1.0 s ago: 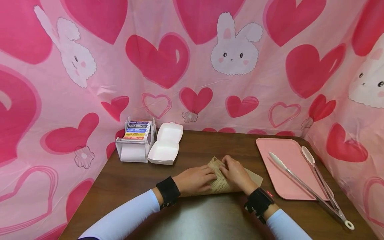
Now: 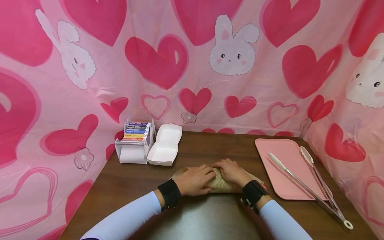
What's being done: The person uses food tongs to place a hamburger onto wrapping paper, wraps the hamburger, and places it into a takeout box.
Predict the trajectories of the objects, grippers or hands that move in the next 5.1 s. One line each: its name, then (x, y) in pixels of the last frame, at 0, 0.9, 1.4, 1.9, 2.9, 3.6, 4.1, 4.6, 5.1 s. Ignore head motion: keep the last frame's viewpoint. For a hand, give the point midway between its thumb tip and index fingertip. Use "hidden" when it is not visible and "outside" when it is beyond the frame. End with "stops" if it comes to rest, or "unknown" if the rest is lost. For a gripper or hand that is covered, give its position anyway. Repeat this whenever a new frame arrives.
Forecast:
right hand: (212, 169) (214, 170) (214, 168) (216, 181) (215, 183) (216, 181) (221, 177) (250, 175) (248, 174)

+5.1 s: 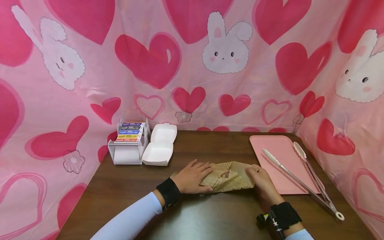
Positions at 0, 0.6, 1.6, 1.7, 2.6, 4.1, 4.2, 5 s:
hamburger wrapped in brown printed paper: (220, 177) (218, 178) (209, 178) (208, 178) (208, 181) stops
right hand: (244, 171) (233, 164) (208, 176) (207, 177) (208, 180) (218, 163) (221, 167) (224, 194)

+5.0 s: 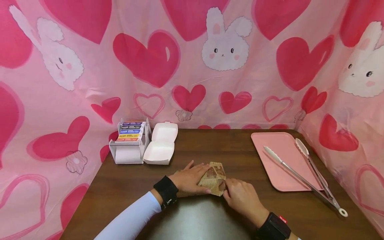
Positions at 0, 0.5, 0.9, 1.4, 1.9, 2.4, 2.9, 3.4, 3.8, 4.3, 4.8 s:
hamburger wrapped in brown printed paper: (212, 179) (212, 179) (213, 180) (212, 180) (211, 182) (210, 182) (206, 183) (206, 182) (208, 182) (205, 187) (207, 188)
right hand: (226, 193) (226, 191) (226, 193) (216, 183) (211, 180) (208, 180) (207, 181) (207, 181) (209, 181) (210, 178) (211, 177)

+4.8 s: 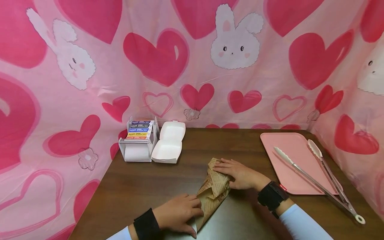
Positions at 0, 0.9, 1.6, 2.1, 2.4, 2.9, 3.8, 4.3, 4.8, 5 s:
hamburger wrapped in brown printed paper: (214, 189) (217, 187) (223, 181) (224, 180) (224, 180) stops
left hand: (198, 228) (207, 227) (221, 175) (223, 166) (222, 167) (221, 166) (222, 170) (222, 169) (224, 177) (226, 179)
right hand: (219, 178) (220, 178) (223, 181) (221, 183) (223, 181) (226, 193) (231, 193) (231, 184) (235, 182) (236, 180)

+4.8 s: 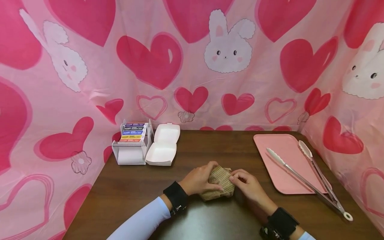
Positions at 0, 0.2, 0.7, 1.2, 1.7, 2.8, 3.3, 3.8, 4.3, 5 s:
left hand: (219, 178) (220, 180) (220, 181) (220, 181) (221, 182) (216, 182) (217, 181) (216, 187) stops
right hand: (229, 183) (230, 181) (232, 183) (234, 184) (233, 185) (230, 185) (227, 185) (218, 194) (216, 198) (216, 198)

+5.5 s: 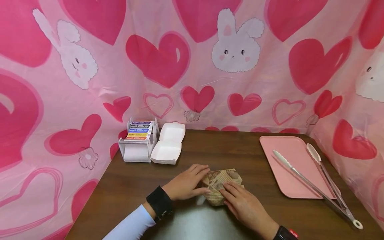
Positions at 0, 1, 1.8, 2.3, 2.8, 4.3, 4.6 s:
left hand: (207, 181) (139, 157) (123, 153) (120, 152) (122, 154) (120, 159) (120, 160)

